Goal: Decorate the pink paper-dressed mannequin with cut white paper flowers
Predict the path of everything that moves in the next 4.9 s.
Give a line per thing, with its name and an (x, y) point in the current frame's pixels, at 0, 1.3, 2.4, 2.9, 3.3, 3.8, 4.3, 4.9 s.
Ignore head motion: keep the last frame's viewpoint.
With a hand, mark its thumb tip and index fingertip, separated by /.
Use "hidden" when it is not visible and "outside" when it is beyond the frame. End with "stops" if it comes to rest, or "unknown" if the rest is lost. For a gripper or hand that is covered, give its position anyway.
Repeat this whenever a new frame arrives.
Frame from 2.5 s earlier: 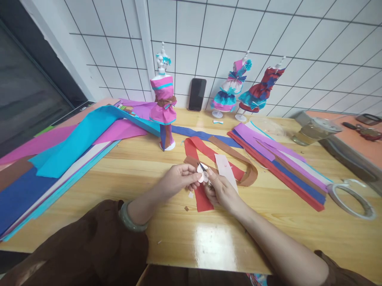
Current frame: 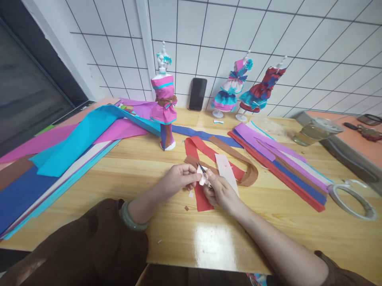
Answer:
white paper flower: (202, 176) (203, 176) (203, 178) (203, 180) (201, 182) (200, 185) stops
left hand: (202, 174)/(198, 181) (203, 175)/(199, 181) (204, 177)/(199, 183) (204, 178)/(198, 182) (201, 178)/(196, 182) (200, 182)/(196, 184) stops

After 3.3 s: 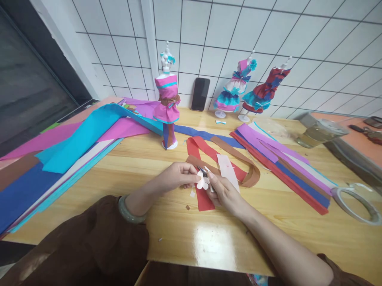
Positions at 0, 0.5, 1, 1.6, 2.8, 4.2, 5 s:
white paper flower: (202, 181) (201, 185) (201, 186) (201, 186) (197, 184) (197, 188) (198, 176)
left hand: (203, 178)/(198, 182) (202, 181)/(198, 184) (202, 182)/(198, 185) (202, 183)/(198, 185) (201, 181)/(197, 182) (203, 181)/(198, 183) (202, 173)/(201, 162)
right hand: (209, 174)/(214, 192) (207, 175)/(213, 194) (207, 177)/(213, 195) (207, 177)/(212, 196) (208, 176)/(209, 193) (203, 180)/(206, 188) (202, 177)/(209, 188)

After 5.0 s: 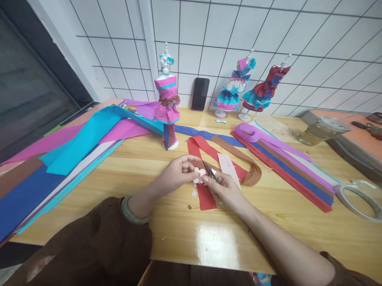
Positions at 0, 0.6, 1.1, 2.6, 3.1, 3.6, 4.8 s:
small dark thread snips: (211, 173) (212, 175) (217, 170) (216, 171) (218, 170) (216, 171) (211, 181)
left hand: (203, 173)/(201, 162) (200, 172)/(199, 161) (202, 176)/(203, 163) (206, 178)/(205, 172) (205, 177)/(201, 181) (206, 179)/(203, 182) (204, 168)/(204, 175)
right hand: (203, 176)/(210, 187) (202, 182)/(204, 183) (204, 176)/(208, 180) (205, 176)/(207, 180) (208, 173)/(210, 181) (204, 176)/(207, 182) (211, 173)/(206, 187)

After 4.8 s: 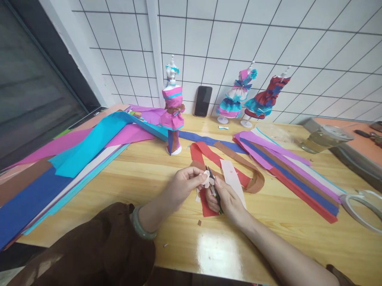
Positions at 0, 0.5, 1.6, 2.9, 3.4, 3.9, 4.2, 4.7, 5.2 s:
white paper flower: (207, 180) (206, 179) (206, 180) (205, 183) (203, 186) (199, 191) (200, 193) (203, 190) (205, 181)
small dark thread snips: (215, 188) (214, 186) (213, 184) (214, 185) (213, 186) (212, 188) (213, 184) (217, 179) (221, 175)
left hand: (208, 174)/(207, 181) (208, 175)/(208, 181) (207, 176)/(208, 181) (208, 178)/(206, 182) (206, 182)/(203, 185) (203, 187)/(201, 189) (205, 190)/(200, 194) (206, 179)/(206, 190) (209, 183)/(204, 188)
right hand: (215, 179)/(209, 193) (215, 178)/(213, 198) (216, 176)/(215, 197) (216, 179)/(214, 195) (215, 182)/(215, 199) (214, 183)/(215, 200) (215, 179)/(213, 194) (209, 184)/(210, 190) (214, 178)/(216, 188)

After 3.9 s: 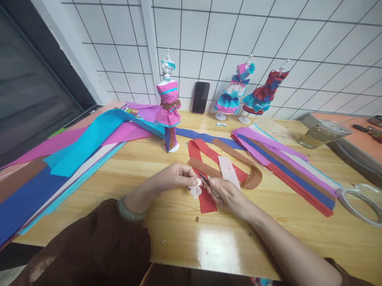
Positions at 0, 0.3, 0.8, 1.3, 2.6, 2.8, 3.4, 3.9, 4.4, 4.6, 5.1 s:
white paper flower: (196, 188) (197, 190) (200, 187) (202, 178) (207, 179) (207, 178) (207, 179) (203, 174) (203, 172) (203, 173) (200, 183)
small dark thread snips: (209, 184) (210, 180) (214, 176) (217, 171) (223, 170) (223, 170) (222, 170) (220, 169) (218, 173) (218, 172) (214, 178)
left hand: (200, 183)/(198, 186) (202, 187)/(197, 191) (202, 176)/(203, 187) (206, 180)/(201, 184) (201, 167)/(206, 180) (207, 175)/(209, 187) (205, 175)/(207, 184) (204, 174)/(202, 179) (205, 173)/(201, 178) (204, 173)/(201, 178) (208, 181)/(202, 186)
right hand: (210, 180)/(212, 196) (212, 175)/(210, 191) (206, 181)/(207, 186) (210, 175)/(213, 184) (211, 174)/(212, 179) (211, 174)/(213, 179) (210, 175)/(212, 181) (214, 171)/(222, 187) (204, 179)/(209, 183) (208, 177)/(209, 181) (202, 185)/(206, 190)

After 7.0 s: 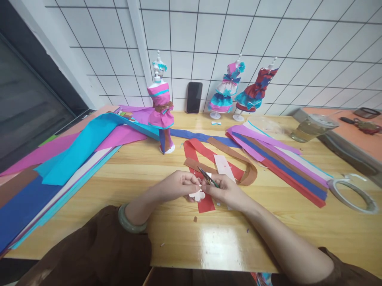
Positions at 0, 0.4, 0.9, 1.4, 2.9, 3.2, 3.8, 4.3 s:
white paper flower: (198, 192) (199, 191) (198, 177) (195, 176) (201, 178) stops
left hand: (204, 189)/(201, 192) (202, 186)/(201, 190) (198, 172)/(198, 176) (199, 173)/(198, 175) (202, 177)/(202, 179) (202, 176)/(201, 179) (202, 175)/(201, 178) (204, 178)/(202, 181)
right hand: (201, 186)/(204, 194) (207, 174)/(208, 189) (206, 177)/(209, 194) (204, 180)/(205, 190) (204, 178)/(204, 186) stops

